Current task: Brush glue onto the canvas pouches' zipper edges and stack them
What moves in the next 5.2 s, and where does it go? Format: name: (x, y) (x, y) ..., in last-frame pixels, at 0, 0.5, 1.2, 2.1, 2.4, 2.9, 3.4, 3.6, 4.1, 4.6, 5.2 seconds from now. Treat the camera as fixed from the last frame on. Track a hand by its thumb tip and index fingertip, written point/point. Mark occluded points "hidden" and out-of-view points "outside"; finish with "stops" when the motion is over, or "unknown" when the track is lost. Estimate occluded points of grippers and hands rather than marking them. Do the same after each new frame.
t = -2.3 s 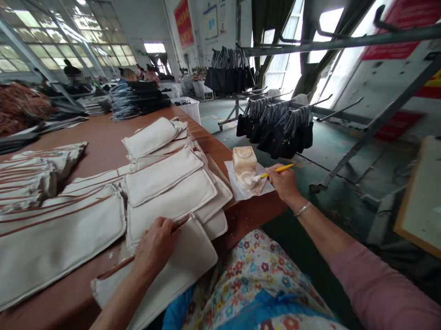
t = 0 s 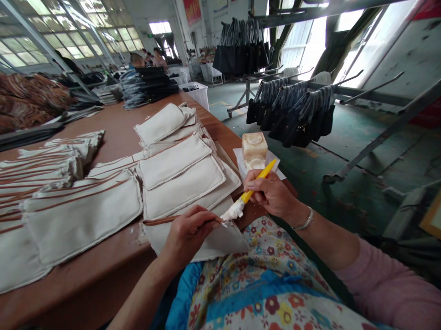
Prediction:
yellow glue brush: (249, 192) (253, 189) (262, 194) (279, 179) (289, 149) (298, 167) (286, 166) (280, 185) (311, 154) (285, 157) (278, 169)
white canvas zipper pouch: (203, 238) (201, 243) (81, 223) stops
white canvas zipper pouch: (175, 162) (175, 162) (175, 162) (185, 162) (199, 197) (226, 247) (222, 243) (219, 246) (222, 227) (191, 213) (198, 216)
left hand: (217, 223)/(220, 222) (187, 233)/(191, 230) (147, 161)/(146, 154) (192, 138)/(187, 144) (216, 172)/(212, 175) (232, 207)/(232, 204) (230, 220)/(227, 217) (230, 223)/(223, 221) (227, 188)/(215, 191) unknown
right hand: (249, 182)/(253, 188) (250, 182)/(250, 186) (263, 184)/(264, 192) (282, 170)/(280, 177) (290, 141)/(291, 151) (285, 162)/(288, 174) (282, 159)/(287, 168) (282, 171)/(286, 178) (312, 150)/(314, 160) (282, 153)/(281, 159) (273, 166)/(273, 169)

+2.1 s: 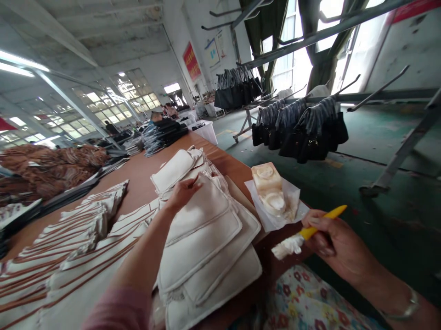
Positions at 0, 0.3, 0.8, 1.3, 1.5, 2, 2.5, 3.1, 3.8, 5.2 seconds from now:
yellow glue brush: (309, 232) (314, 215) (338, 256) (317, 238) (318, 279) (349, 227) (309, 196) (304, 209) (302, 228) (284, 270)
white canvas zipper pouch: (198, 213) (217, 268) outside outside outside (251, 328) (210, 286) (219, 288) (233, 318) outside
left hand: (202, 186)/(199, 191) (231, 236)/(227, 237) (258, 304)/(257, 287) (258, 324)/(253, 316) outside/(250, 326) (243, 318)/(230, 293) unknown
right hand: (310, 220)/(311, 229) (312, 205)/(318, 217) (316, 247)/(326, 265) (309, 228)/(319, 241) (315, 256)/(323, 267) (349, 222)/(358, 237) (303, 192)/(305, 198) (297, 206)/(297, 209) (289, 224)/(293, 233) (281, 251)/(286, 256)

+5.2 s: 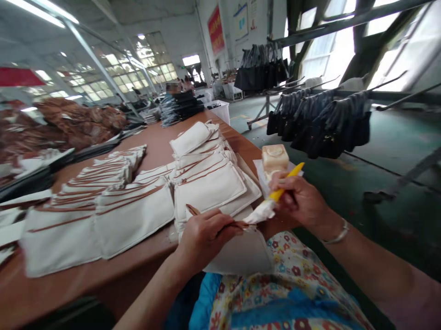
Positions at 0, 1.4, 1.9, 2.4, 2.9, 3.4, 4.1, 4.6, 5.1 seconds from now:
yellow glue brush: (276, 194) (301, 174) (293, 167) (291, 175) (287, 186) (327, 181) (319, 193) (322, 199) (310, 175)
white canvas zipper pouch: (234, 247) (133, 221) stops
white canvas zipper pouch: (209, 190) (220, 192) (236, 219) (246, 228) (248, 240) (208, 225) (224, 230) (216, 234) (219, 227)
left hand: (235, 227)/(234, 227) (232, 169)/(230, 172) (247, 193)/(249, 194) (249, 212)/(251, 210) (255, 213)/(250, 211) (168, 157)/(190, 179) (230, 199)/(229, 200) (210, 234)/(211, 233) (229, 194)/(225, 194)
right hand: (276, 182)/(279, 187) (302, 168)/(305, 175) (287, 162)/(288, 171) (289, 170)/(293, 177) (292, 174)/(295, 181) (331, 174)/(334, 182) (322, 189)/(325, 196) (326, 194)/(333, 202) (310, 169)/(311, 174)

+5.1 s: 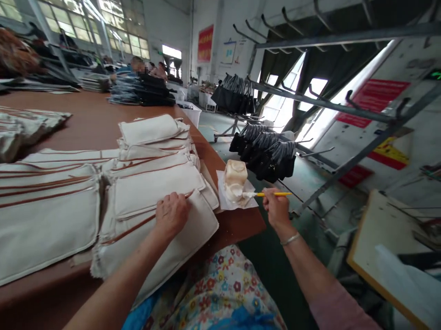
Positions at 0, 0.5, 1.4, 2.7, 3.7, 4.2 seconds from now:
yellow glue brush: (265, 194) (255, 186) (255, 190) (263, 204) (253, 208) (258, 206)
white canvas zipper pouch: (165, 243) (168, 238) (181, 236) (189, 237) outside (10, 229)
white canvas zipper pouch: (157, 188) (157, 188) (157, 188) (157, 188) (157, 188) (170, 189)
left hand: (187, 203)/(182, 203) (186, 201)/(184, 204) (199, 205)/(198, 208) (206, 236)/(214, 232) (1, 212)/outside (165, 171)/(161, 172)
right hand: (266, 189)/(265, 194) (250, 184)/(249, 188) (253, 186)/(252, 193) (264, 194)/(266, 201) (251, 199)/(257, 209) (261, 198)/(265, 213)

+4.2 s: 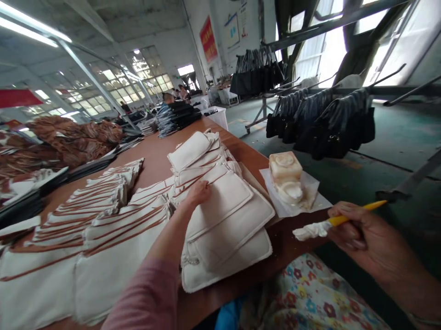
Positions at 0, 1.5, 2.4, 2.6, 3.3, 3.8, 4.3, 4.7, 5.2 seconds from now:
yellow glue brush: (338, 221) (357, 202) outside outside (313, 208) (299, 205) (317, 206) (338, 232) (332, 232)
white canvas zipper pouch: (219, 204) outside hidden hidden (232, 268) (270, 306) (287, 314) (283, 325) outside
left hand: (210, 186)/(207, 186) (278, 250)/(278, 241) (263, 219)/(249, 214) unknown
right hand: (339, 208)/(357, 232) (347, 189)/(345, 203) outside outside (312, 202)/(319, 207) (289, 201)/(292, 209) (309, 204)/(316, 209) (327, 227)/(335, 231) (327, 224)/(329, 223)

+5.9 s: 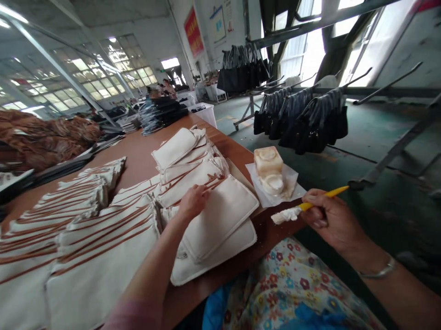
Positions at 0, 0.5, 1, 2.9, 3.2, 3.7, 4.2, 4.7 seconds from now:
yellow glue brush: (309, 204) (310, 200) (296, 184) (402, 179) (318, 193) (280, 208) (284, 207) (276, 208)
white canvas zipper pouch: (219, 215) (225, 213) (254, 238) (207, 225) (207, 273) (211, 275) (233, 282) (252, 289)
left hand: (208, 192)/(207, 192) (233, 187)/(229, 188) (260, 217)/(260, 207) (163, 218)/(164, 224) (180, 221)/(174, 227) (204, 225)/(195, 225) (236, 234)/(234, 224) (253, 245)/(253, 240)
right hand: (307, 200)/(316, 208) (310, 193)/(317, 198) (289, 180)/(292, 186) (410, 167)/(428, 186) (319, 187)/(333, 200) (279, 202)/(288, 208) (280, 203)/(285, 206) (272, 201)/(277, 207)

